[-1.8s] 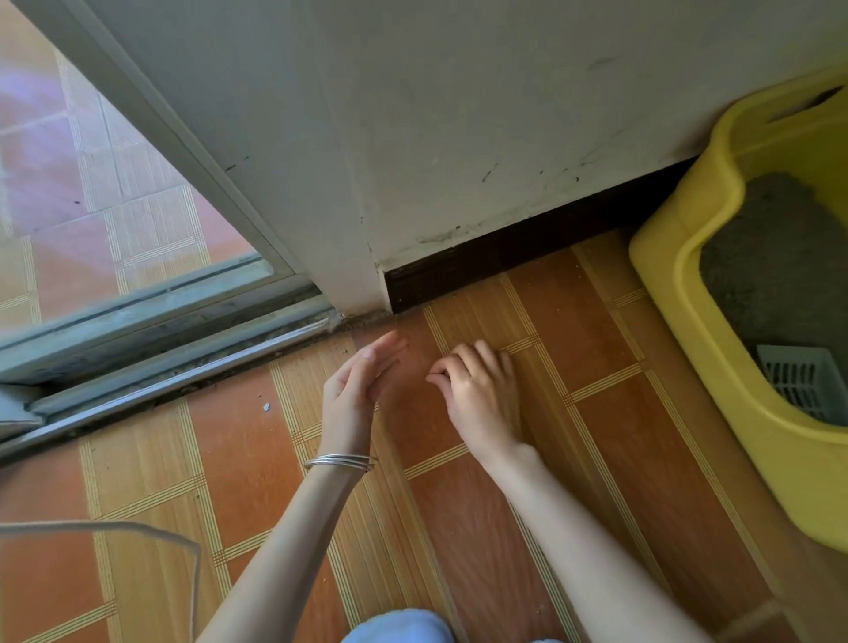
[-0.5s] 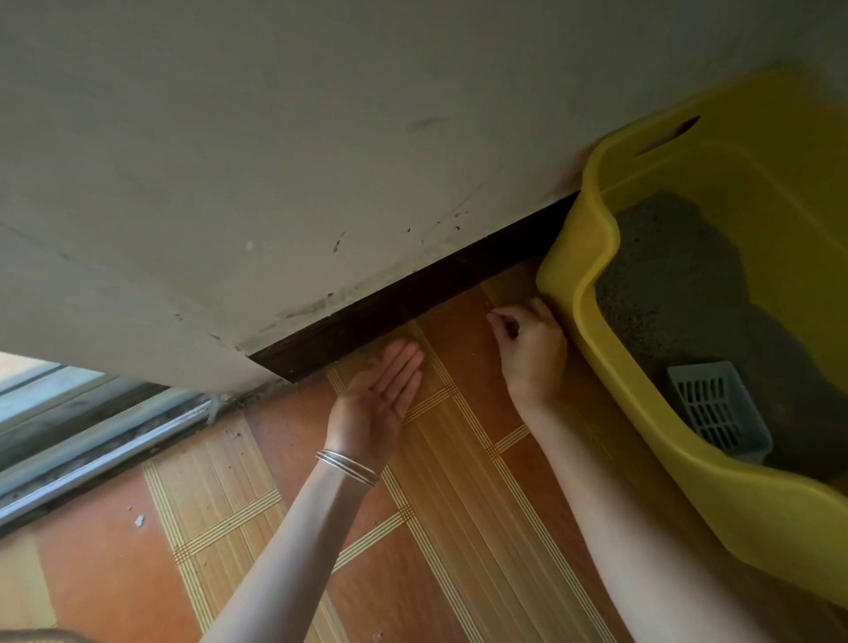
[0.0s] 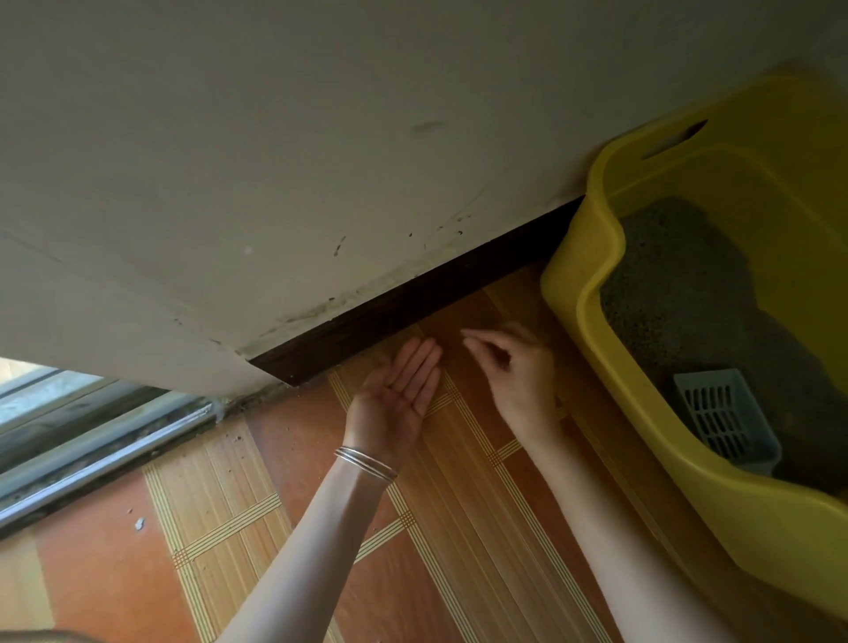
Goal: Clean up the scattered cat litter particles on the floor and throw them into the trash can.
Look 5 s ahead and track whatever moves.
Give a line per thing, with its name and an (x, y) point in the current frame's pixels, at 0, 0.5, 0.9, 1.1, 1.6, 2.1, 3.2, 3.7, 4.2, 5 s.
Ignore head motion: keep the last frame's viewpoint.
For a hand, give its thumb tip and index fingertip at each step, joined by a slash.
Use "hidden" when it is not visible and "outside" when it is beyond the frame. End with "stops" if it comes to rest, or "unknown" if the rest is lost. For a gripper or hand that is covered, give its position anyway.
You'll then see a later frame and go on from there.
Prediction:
small gray cat litter particles: hidden hidden hidden hidden hidden hidden (425, 444) (409, 456) (411, 455) (252, 536)
left hand: (393, 361)/(424, 343) (386, 363)/(418, 344) (389, 372)/(420, 353) (384, 383)/(418, 362) (389, 387)/(423, 370) (401, 393)/(434, 376) (414, 408)/(449, 394) (404, 412)/(435, 393) (405, 412)/(437, 395) (244, 505)/(284, 442)
right hand: (469, 340)/(463, 329) (492, 308)/(494, 303) (449, 335)/(449, 335) (455, 369)/(453, 358) (473, 360)/(477, 356) (494, 365)/(495, 357) (427, 425)/(430, 429) (542, 418)/(545, 407) (543, 399)/(545, 396) (346, 473)/(356, 455)

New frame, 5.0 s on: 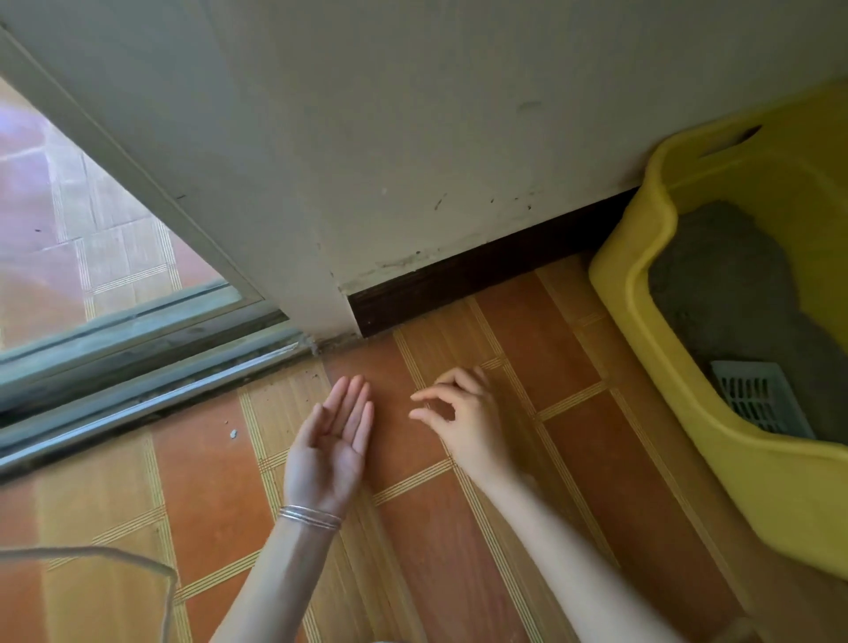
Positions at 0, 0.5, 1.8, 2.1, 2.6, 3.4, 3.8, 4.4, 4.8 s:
small gray cat litter particles: (333, 444) (344, 443) (372, 435) (375, 417) (356, 413) (397, 393) (400, 390) (463, 385) (618, 252)
left hand: (335, 411)/(357, 379) (342, 401)/(369, 382) (372, 391)/(401, 373) (374, 378)/(398, 359) (354, 372)/(378, 352) (399, 354)/(424, 338) (401, 350)/(427, 335) (465, 339)/(505, 324) (636, 162)/(707, 149)
right hand: (407, 411)/(414, 399) (407, 398)/(414, 409) (423, 384)/(428, 392) (450, 357)/(451, 351) (418, 356)/(425, 358) (489, 306)/(499, 297) (497, 302)/(502, 306) (544, 350)/(538, 340) outside

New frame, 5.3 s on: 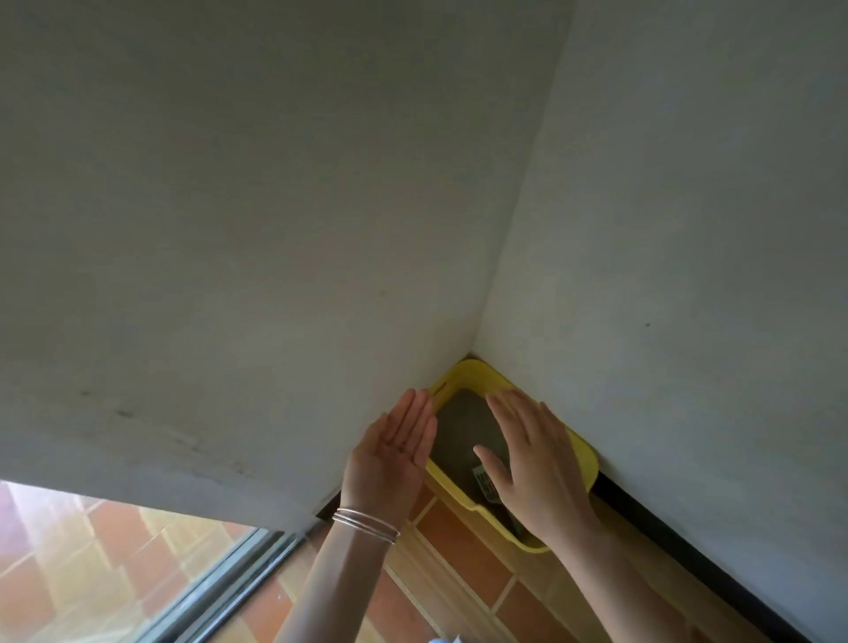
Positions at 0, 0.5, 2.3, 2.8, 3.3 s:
small gray cat litter particles: (394, 455) (417, 411) hidden hidden hidden
left hand: (391, 416)/(420, 397) (430, 317)/(509, 276) unknown
right hand: (479, 439)/(492, 399) (647, 427)/(655, 323) unknown

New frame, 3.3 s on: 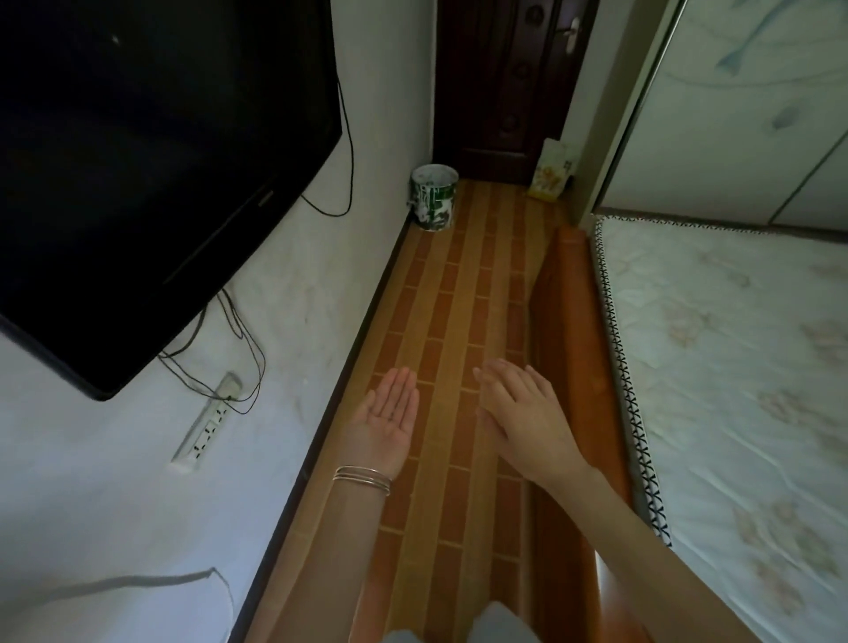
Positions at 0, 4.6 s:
left hand: (377, 401)/(405, 378) (441, 61)/(443, 79)
right hand: (485, 409)/(477, 372) (465, 71)/(461, 69)

